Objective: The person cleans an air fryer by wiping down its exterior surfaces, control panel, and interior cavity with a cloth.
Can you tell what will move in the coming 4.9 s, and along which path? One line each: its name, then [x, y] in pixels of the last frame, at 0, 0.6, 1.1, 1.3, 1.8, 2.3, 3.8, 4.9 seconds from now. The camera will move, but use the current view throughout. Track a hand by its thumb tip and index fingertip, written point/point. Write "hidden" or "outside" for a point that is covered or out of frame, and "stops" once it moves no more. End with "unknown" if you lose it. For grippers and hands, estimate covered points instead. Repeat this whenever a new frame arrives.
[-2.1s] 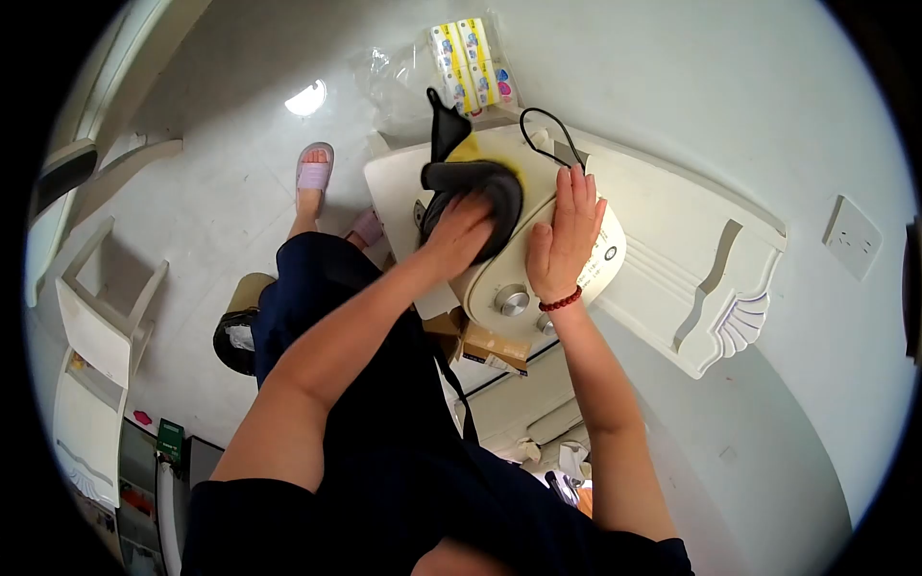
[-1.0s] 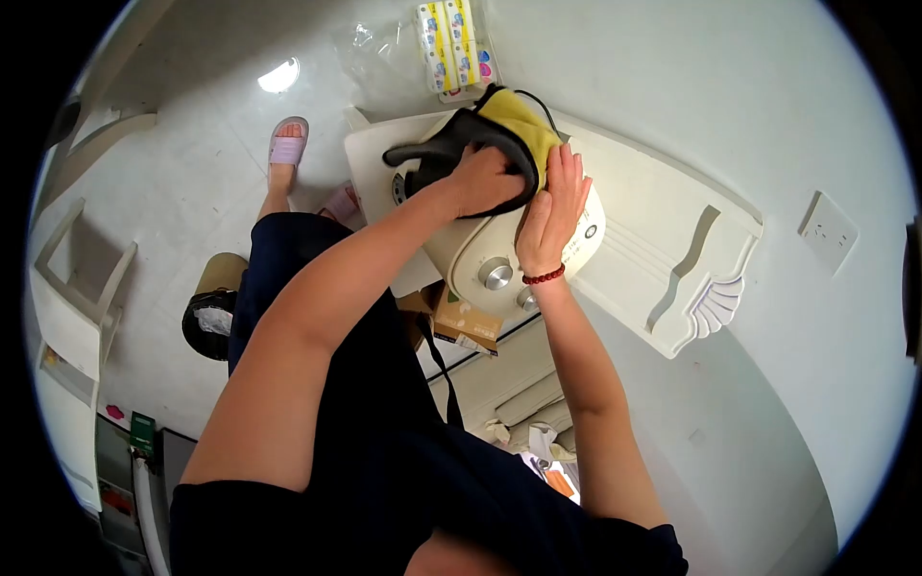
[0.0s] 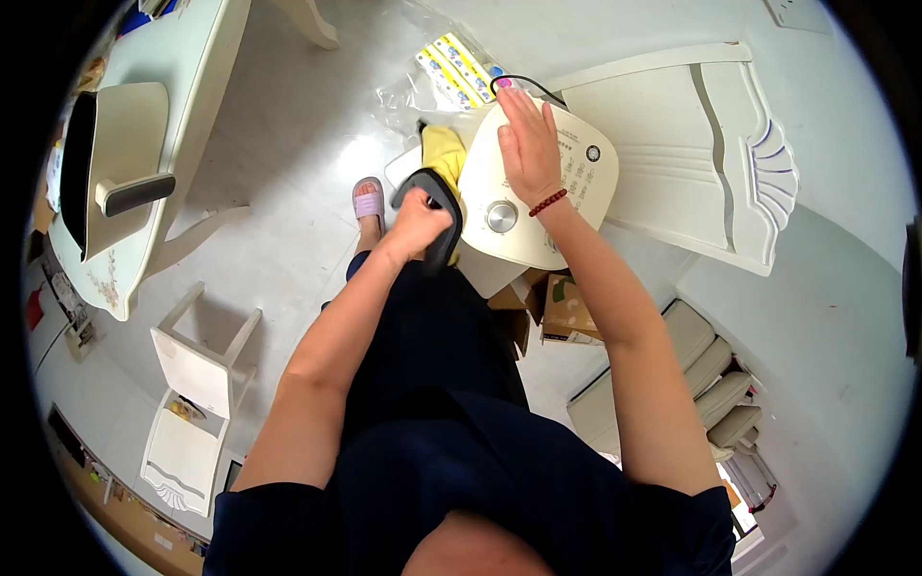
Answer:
yellow and gray cleaning cloth: [436, 187] [451, 154] [452, 141] [456, 143] [454, 173] [424, 184] [423, 158] [497, 103]
cream air fryer: [536, 184] [526, 183] [526, 175] [527, 176] [524, 180] [486, 184] [485, 156] [538, 189]
left hand: [452, 210]/[459, 195] [463, 161]/[463, 154] [464, 178]/[470, 159] [468, 148]/[475, 143] [470, 208]/[466, 185] [443, 176]/[464, 173] [458, 171]/[456, 154] [516, 96]/[519, 95]
right hand: [504, 128]/[502, 95] [516, 125]/[504, 95] [520, 125]/[509, 95] [518, 125]/[508, 96] [518, 125]/[506, 97] [506, 125]/[494, 101] [508, 125]/[497, 101] [599, 256]/[592, 236]

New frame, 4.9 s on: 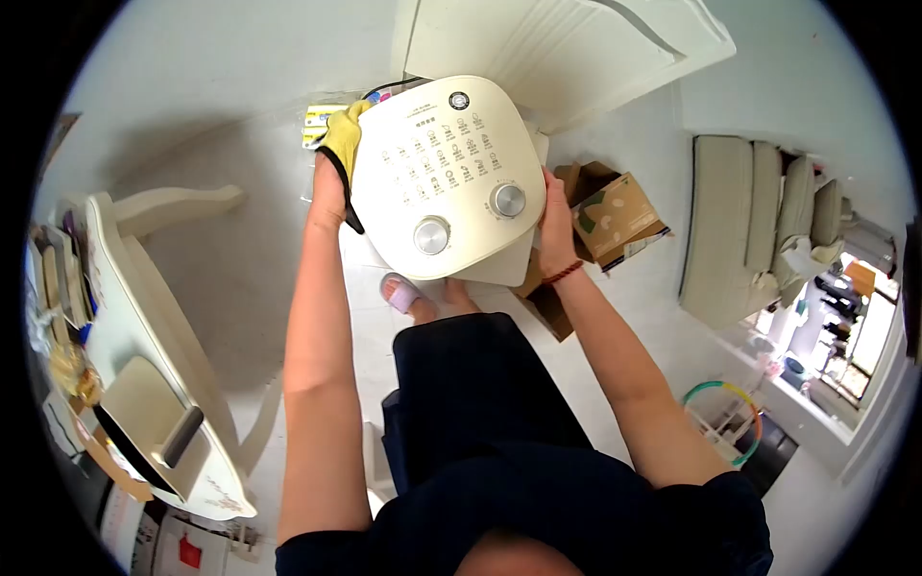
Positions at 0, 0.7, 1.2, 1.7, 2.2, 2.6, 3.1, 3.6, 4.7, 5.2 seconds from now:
yellow and gray cleaning cloth: [343, 147] [385, 248] [374, 174] [385, 190] [376, 163] [384, 144] [389, 140] [387, 152] [370, 169] [356, 175]
cream air fryer: [445, 176] [469, 186] [448, 185] [418, 183] [417, 175] [422, 173] [422, 174] [420, 173] hidden [420, 183]
left hand: [345, 129]/[357, 120] [389, 249]/[380, 230] [391, 184]/[390, 160] [413, 203]/[409, 170] [409, 169]/[410, 139] [414, 165]/[420, 139] [418, 161]/[418, 130] [415, 160]/[410, 132] [397, 180]/[394, 156] [383, 168]/[382, 151]
right hand: [558, 179]/[541, 164] [535, 106]/[511, 112] [411, 150]/[410, 98] [417, 141]/[409, 98] stops

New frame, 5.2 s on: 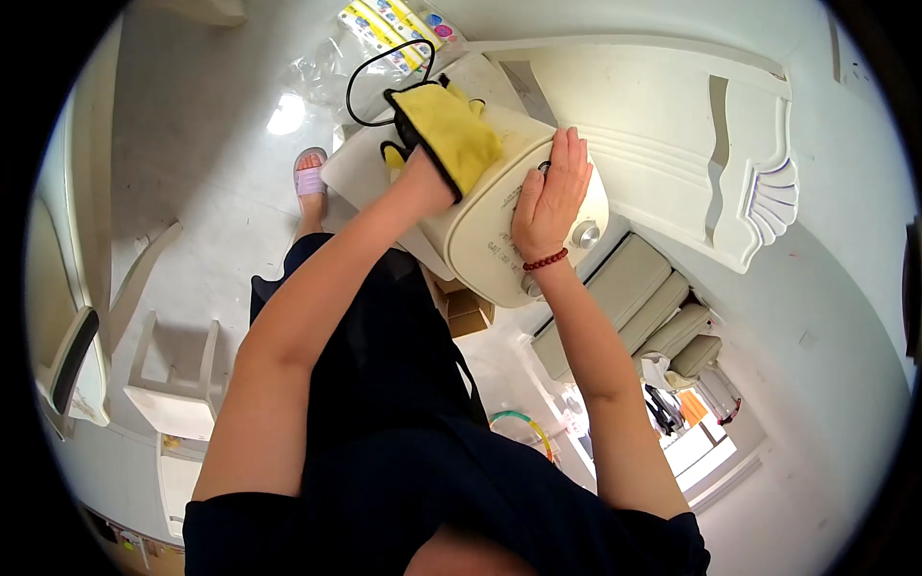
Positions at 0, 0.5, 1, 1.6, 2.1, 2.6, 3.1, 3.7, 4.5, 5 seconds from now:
yellow and gray cleaning cloth: [444, 137] [445, 133] [450, 139] [434, 166] [429, 176] [463, 147] [461, 141] [452, 129] [469, 130] [475, 129]
left hand: [478, 156]/[489, 139] [477, 158]/[479, 150] [482, 169]/[488, 153] [474, 180]/[483, 171] [467, 198]/[476, 187] [509, 164]/[514, 155] [491, 153]/[502, 147] [480, 144]/[483, 146] [505, 143]/[507, 141] [502, 155]/[506, 148]

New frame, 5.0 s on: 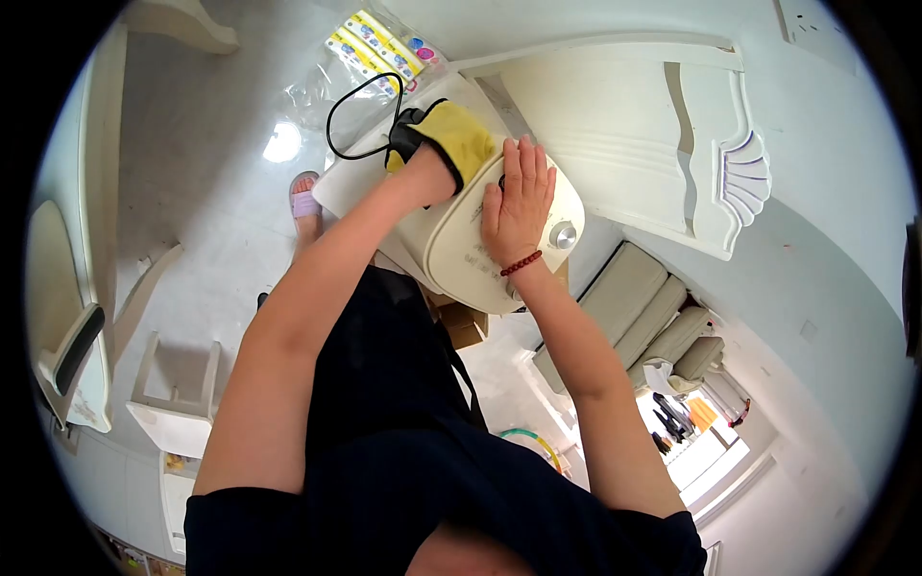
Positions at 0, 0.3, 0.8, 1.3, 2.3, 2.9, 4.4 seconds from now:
yellow and gray cleaning cloth: [445, 140] [449, 136] [400, 161] [228, 201] [410, 157] [431, 148] [367, 188]
cream air fryer: [486, 212] [488, 213] [495, 229] [495, 238] [481, 227] hidden [463, 215]
left hand: [472, 162]/[476, 155] [484, 146]/[485, 143] [372, 117]/[428, 114] [315, 175]/[315, 163] [433, 185]/[445, 161] [458, 182]/[489, 166] [380, 203]/[395, 183]

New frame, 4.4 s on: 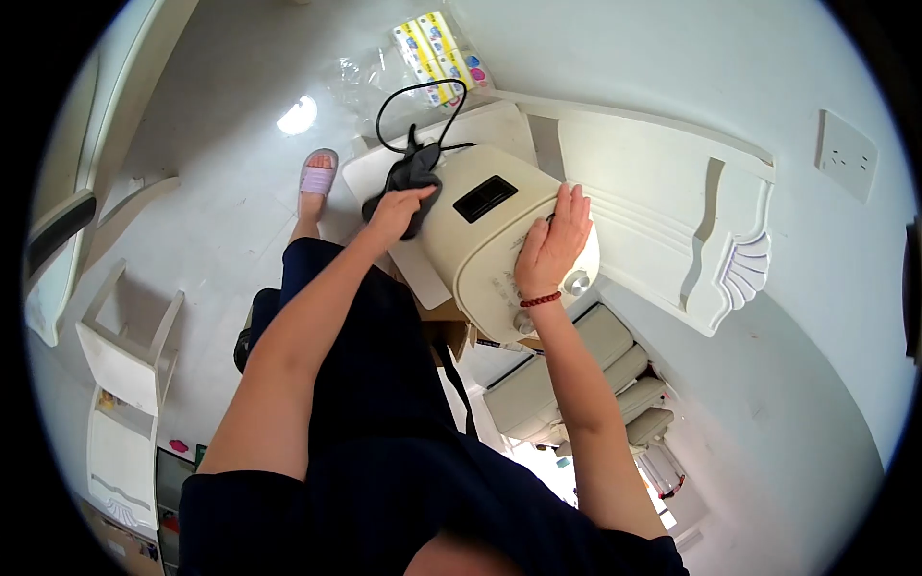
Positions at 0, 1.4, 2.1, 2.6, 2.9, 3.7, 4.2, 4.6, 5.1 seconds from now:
yellow and gray cleaning cloth: [408, 184] [404, 166] [381, 166] [386, 164] [398, 150] [397, 171] [399, 151] stops
left hand: [416, 203]/[436, 189] [432, 131]/[434, 117] [407, 142]/[409, 130] [395, 121]/[398, 112] [431, 162]/[442, 152] [431, 154]/[440, 138] [424, 168]/[441, 158] [423, 169]/[441, 161] [420, 185]/[436, 168]

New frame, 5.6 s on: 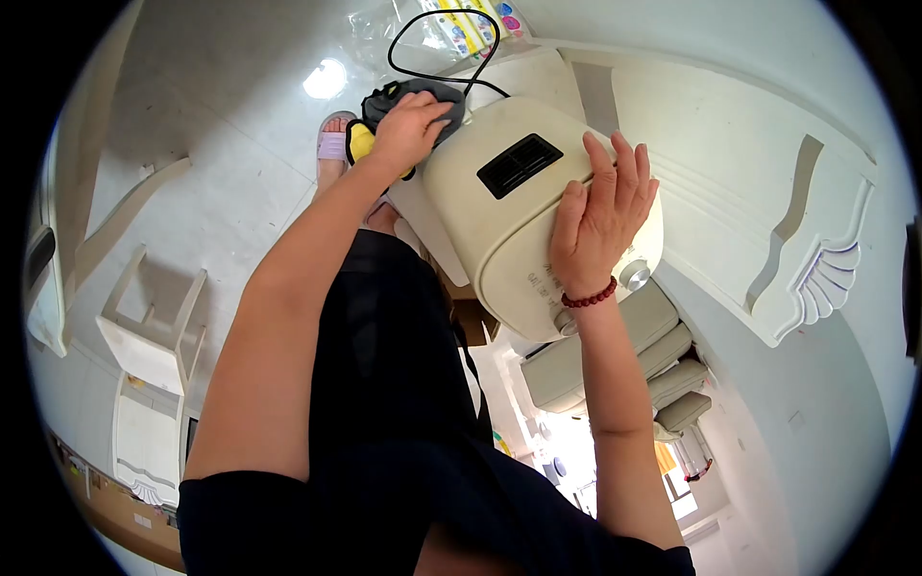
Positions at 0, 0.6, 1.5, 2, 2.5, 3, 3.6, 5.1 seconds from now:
yellow and gray cleaning cloth: [398, 112] [398, 114] [399, 136] [403, 138] [408, 134] [413, 138] [413, 119] [413, 143]
cream air fryer: [540, 213] [543, 210] [547, 211] [547, 211] [544, 212] [541, 211] [538, 211] [508, 208]
left hand: [436, 123]/[450, 108] [451, 123]/[452, 112] [440, 96]/[432, 81] [434, 89]/[436, 74] [441, 99]/[439, 89] [456, 94]/[456, 85] [432, 110]/[454, 94] [440, 142]/[448, 142]

